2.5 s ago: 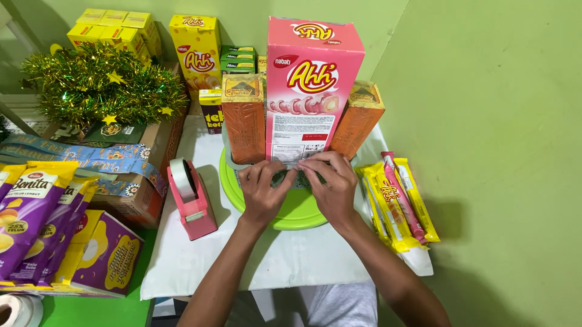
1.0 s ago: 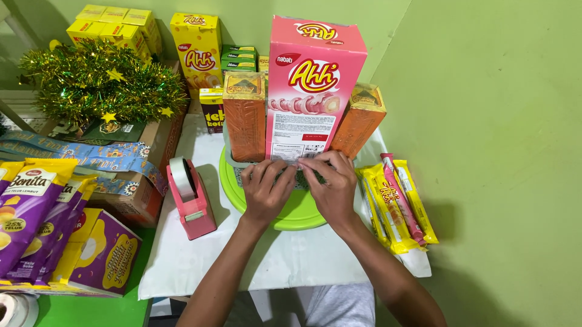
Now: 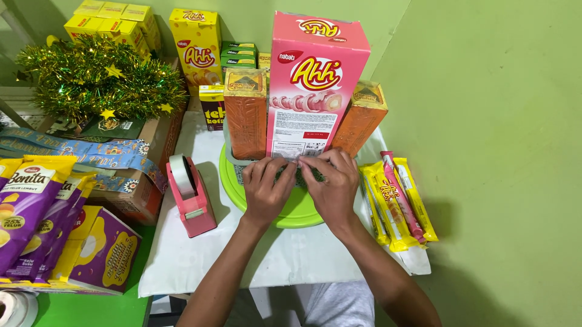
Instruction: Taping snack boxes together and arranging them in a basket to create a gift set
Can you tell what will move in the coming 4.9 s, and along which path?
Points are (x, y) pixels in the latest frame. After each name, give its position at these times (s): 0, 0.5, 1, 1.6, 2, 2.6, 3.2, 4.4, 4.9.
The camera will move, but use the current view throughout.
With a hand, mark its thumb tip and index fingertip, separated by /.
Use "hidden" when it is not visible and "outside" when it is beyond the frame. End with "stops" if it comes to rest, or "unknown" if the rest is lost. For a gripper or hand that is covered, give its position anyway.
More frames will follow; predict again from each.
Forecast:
grey basket with snack boxes: (294, 133) (294, 133) (294, 133) (294, 133) (294, 133) (294, 133) (294, 133) (300, 138) (306, 137)
left hand: (293, 165)/(295, 166) (292, 166)/(296, 166) (293, 166)/(296, 165) (291, 168)/(294, 162) (291, 169)/(294, 161) (290, 170)/(293, 162) (287, 168)/(294, 163) (250, 174)/(244, 147) (310, 201)/(307, 186)
right hand: (303, 162)/(301, 160) (304, 160)/(301, 158) (302, 160)/(300, 158) (303, 160)/(307, 160) (304, 162)/(307, 162) (310, 171)/(303, 167) (307, 179)/(303, 165) (344, 169)/(339, 146) (363, 180)/(367, 160)

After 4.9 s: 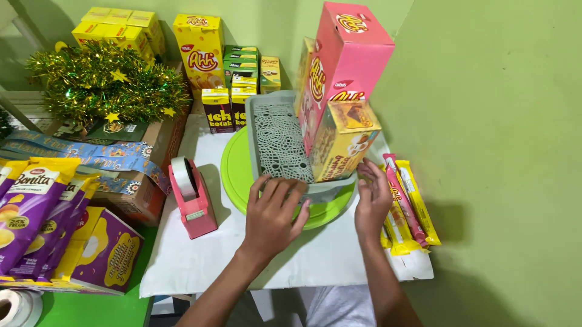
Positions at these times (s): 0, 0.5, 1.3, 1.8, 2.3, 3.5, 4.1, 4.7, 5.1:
left hand: (308, 201)/(305, 187) (297, 154)/(298, 141) (316, 161)/(303, 142) (314, 162)/(302, 142) (313, 162)/(300, 143) (314, 161)/(302, 143) (319, 160)/(305, 141) (264, 196)/(262, 187) (280, 219)/(279, 209)
right hand: (362, 181)/(367, 161) (342, 202)/(362, 174) (340, 199)/(356, 176) (339, 197)/(351, 178) (337, 197)/(350, 179) (336, 197)/(350, 180) (334, 196)/(349, 180) (337, 197)/(347, 183) (348, 196)/(354, 185)

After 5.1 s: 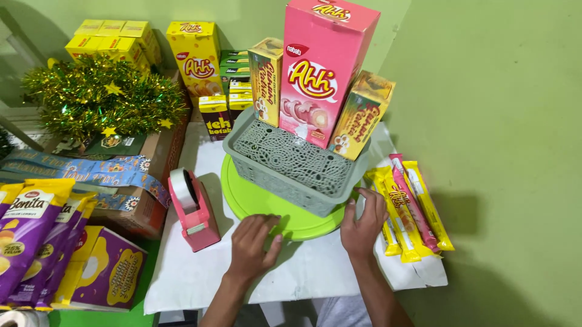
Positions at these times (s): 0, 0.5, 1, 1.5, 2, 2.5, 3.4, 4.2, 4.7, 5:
left hand: (280, 233)/(279, 221) (251, 216)/(255, 210) (251, 215)/(249, 203) (250, 215)/(242, 198) (250, 214)/(241, 196) (251, 214)/(243, 196) (253, 214)/(246, 198) (246, 217)/(244, 205) (177, 222)/(187, 222) (191, 220)/(196, 225)
right hand: (352, 203)/(358, 191) (356, 207)/(361, 193) (341, 205)/(359, 186) (340, 204)/(354, 191) (339, 203)/(353, 190) (339, 202)/(354, 189) (340, 203)/(354, 189) (332, 225)/(333, 221) (210, 262)/(209, 251) (201, 255)/(199, 243)

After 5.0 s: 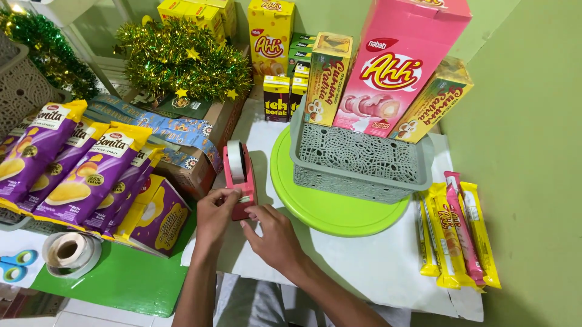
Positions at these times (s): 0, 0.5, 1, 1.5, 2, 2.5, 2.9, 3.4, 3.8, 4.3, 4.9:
strip of clear tape: hidden (242, 192) (242, 193) (243, 203) (241, 202) (242, 202) (246, 203) (246, 203) (245, 203) (241, 210) (278, 219)
left hand: (239, 190)/(242, 196) (241, 190)/(241, 196) (244, 189)/(243, 198) (248, 202)/(248, 211) (242, 203)/(245, 214) (245, 206)/(224, 186) (248, 205)/(228, 178) (246, 206)/(230, 176) (243, 206)/(230, 175) (240, 211)/(227, 180) (275, 224)/(276, 211)
right hand: (244, 224)/(244, 213) (240, 214)/(240, 209) (248, 212)/(243, 210) (250, 216)/(244, 211) (245, 210)/(243, 221) (247, 210)/(244, 222) (247, 212)/(243, 220) (247, 212)/(241, 219) (245, 215)/(240, 221) (241, 219)/(238, 226) (282, 224)/(280, 229)

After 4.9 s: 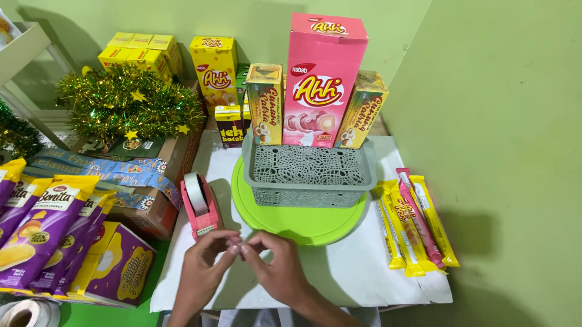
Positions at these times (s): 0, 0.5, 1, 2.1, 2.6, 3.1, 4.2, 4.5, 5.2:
strip of clear tape: (240, 243) (272, 238) (280, 231) (362, 183) (368, 188) (363, 172) (344, 130) (342, 128) (341, 134)
left hand: (239, 249)/(240, 235) (269, 237)/(270, 237) (277, 229)/(277, 231) (308, 201)/(310, 190) (296, 193)/(299, 186) (325, 179)/(325, 169) (335, 133)/(332, 131) stops
right hand: (242, 247)/(242, 253) (278, 244)/(281, 249) (281, 238)/(283, 235) (364, 184)/(365, 178) (367, 191)/(369, 190) (364, 175)/(365, 171) (351, 132)/(350, 128) (350, 131)/(349, 127) (346, 136)/(347, 132)

